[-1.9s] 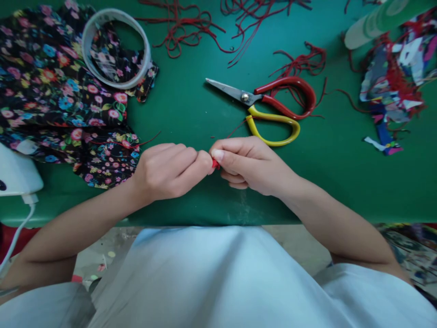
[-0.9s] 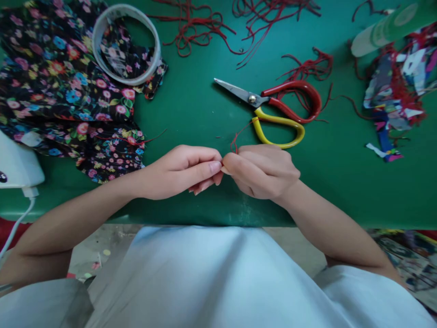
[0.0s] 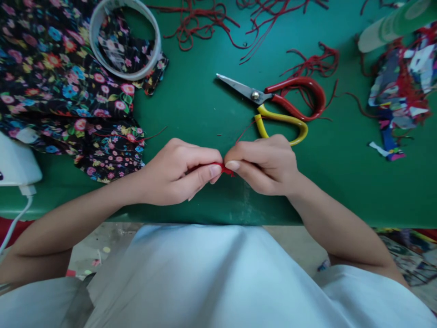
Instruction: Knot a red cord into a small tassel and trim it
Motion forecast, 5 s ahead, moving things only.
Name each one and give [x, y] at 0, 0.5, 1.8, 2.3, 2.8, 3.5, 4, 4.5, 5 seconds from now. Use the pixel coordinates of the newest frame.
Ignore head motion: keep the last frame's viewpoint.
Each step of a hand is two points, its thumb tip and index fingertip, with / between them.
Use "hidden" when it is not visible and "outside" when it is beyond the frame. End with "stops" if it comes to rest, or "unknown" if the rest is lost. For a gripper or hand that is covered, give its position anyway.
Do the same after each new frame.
small red cord tassel: [223, 169] [224, 173] [225, 164] [219, 167] [216, 168] [222, 167] [226, 167] [225, 161] [214, 170]
left hand: [223, 167]/[207, 184] [218, 170]/[212, 184] [215, 165]/[220, 165] [232, 157]/[227, 181] [222, 167]/[211, 180] [224, 166]/[216, 181] [221, 167]/[219, 170] [216, 161]/[219, 162] [227, 158]/[221, 179]
right hand: [224, 160]/[226, 175] [221, 166]/[230, 178] [223, 145]/[232, 171] [230, 153]/[229, 172] [227, 155]/[231, 168] [222, 157]/[230, 171] [223, 153]/[225, 167] [223, 143]/[226, 162] [224, 156]/[226, 168]

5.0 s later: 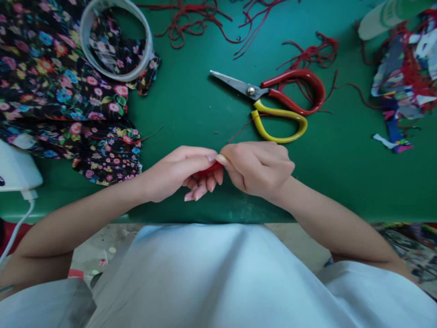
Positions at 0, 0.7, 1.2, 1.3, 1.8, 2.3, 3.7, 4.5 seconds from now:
small red cord tassel: [210, 169] [218, 171] [222, 167] [223, 168] [225, 165] [218, 160] [213, 157] [211, 150]
left hand: [223, 156]/[217, 178] [220, 165]/[206, 182] [217, 163]/[215, 175] [218, 166]/[215, 175] [217, 166]/[216, 165] [222, 162]/[219, 177] [214, 156]/[197, 177] [210, 151]/[197, 169]
right hand: [219, 154]/[223, 166] [214, 160]/[222, 167] [218, 153]/[224, 164] [219, 153]/[224, 165] [216, 147]/[219, 167] [224, 144]/[226, 159] [232, 158]/[226, 161] [228, 165]/[218, 165]

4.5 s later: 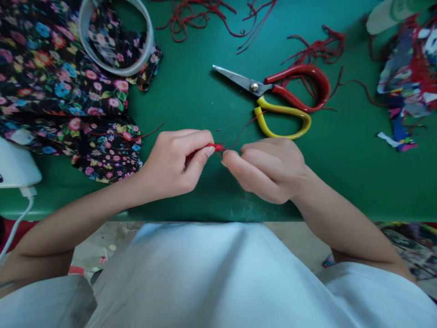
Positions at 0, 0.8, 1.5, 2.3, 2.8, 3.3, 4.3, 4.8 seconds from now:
small red cord tassel: [213, 148] [220, 158] [224, 160] [221, 156] stops
left hand: [211, 148]/[199, 167] [214, 157]/[210, 173] [212, 158]/[215, 159] [209, 154]/[212, 157] [222, 153]/[216, 172] [213, 152]/[212, 165] [216, 154]/[215, 156] [220, 153]/[212, 168]
right hand: [231, 163]/[220, 162] [230, 142]/[221, 155] [220, 146]/[225, 165] [224, 141]/[223, 159] [235, 150]/[218, 159] [226, 147]/[223, 160] [224, 144]/[224, 159] [229, 150]/[224, 161]

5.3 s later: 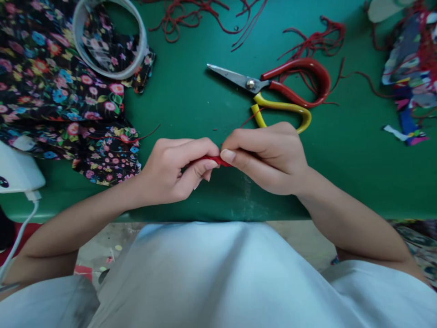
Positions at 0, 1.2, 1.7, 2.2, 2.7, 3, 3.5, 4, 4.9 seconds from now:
small red cord tassel: [216, 160] [205, 159] [216, 160] [214, 161] [221, 165] [221, 165] [213, 152] [212, 158] [207, 162]
left hand: [215, 160]/[215, 170] [217, 160]/[214, 166] [222, 155]/[212, 174] [211, 157]/[216, 171] [212, 161]/[215, 164] [208, 163]/[214, 168] [214, 153]/[215, 162] [211, 150]/[203, 171] [214, 158]/[197, 179]
right hand: [222, 147]/[223, 162] [223, 147]/[221, 161] [218, 159]/[227, 163] [224, 153]/[223, 164] [217, 149]/[224, 167] [213, 151]/[226, 170] [220, 143]/[221, 158] [226, 146]/[218, 160] [214, 170]/[219, 174]

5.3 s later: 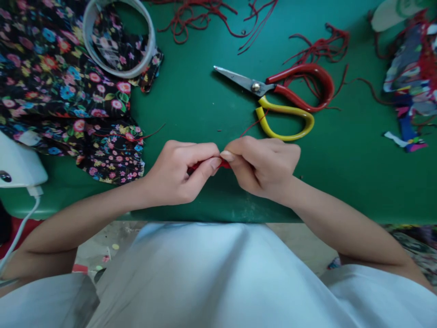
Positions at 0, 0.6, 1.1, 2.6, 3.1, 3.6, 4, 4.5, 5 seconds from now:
small red cord tassel: [220, 164] [223, 162] [226, 163] [219, 160] [226, 163] [210, 160] [215, 159] [219, 159] [224, 165]
left hand: [219, 159]/[209, 177] [225, 161]/[214, 172] [218, 163]/[214, 164] [221, 157]/[221, 162] [216, 161]/[219, 166] [232, 165]/[226, 171] [235, 162]/[218, 180] [221, 159]/[215, 175] [217, 160]/[218, 165]

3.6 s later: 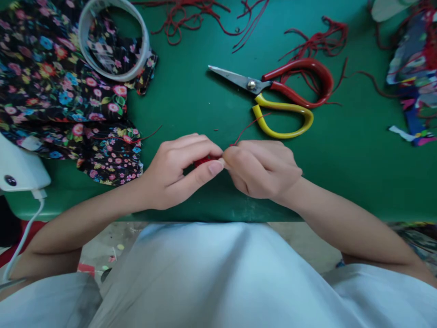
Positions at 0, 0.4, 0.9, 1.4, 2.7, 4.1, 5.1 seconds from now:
small red cord tassel: [206, 160] [211, 159] [216, 159] [220, 165] [218, 154] [223, 178] [206, 156]
left hand: [227, 165]/[222, 171] [230, 162]/[215, 180] [218, 158]/[212, 175] [213, 160]/[215, 165] [225, 174]/[227, 163] [229, 174]/[218, 190] [223, 149]/[214, 161]
right hand: [226, 156]/[224, 165] [225, 155]/[228, 164] [220, 148]/[223, 160] [217, 143]/[220, 160] [219, 149]/[227, 164] [228, 135]/[236, 148] [230, 150]/[231, 159]

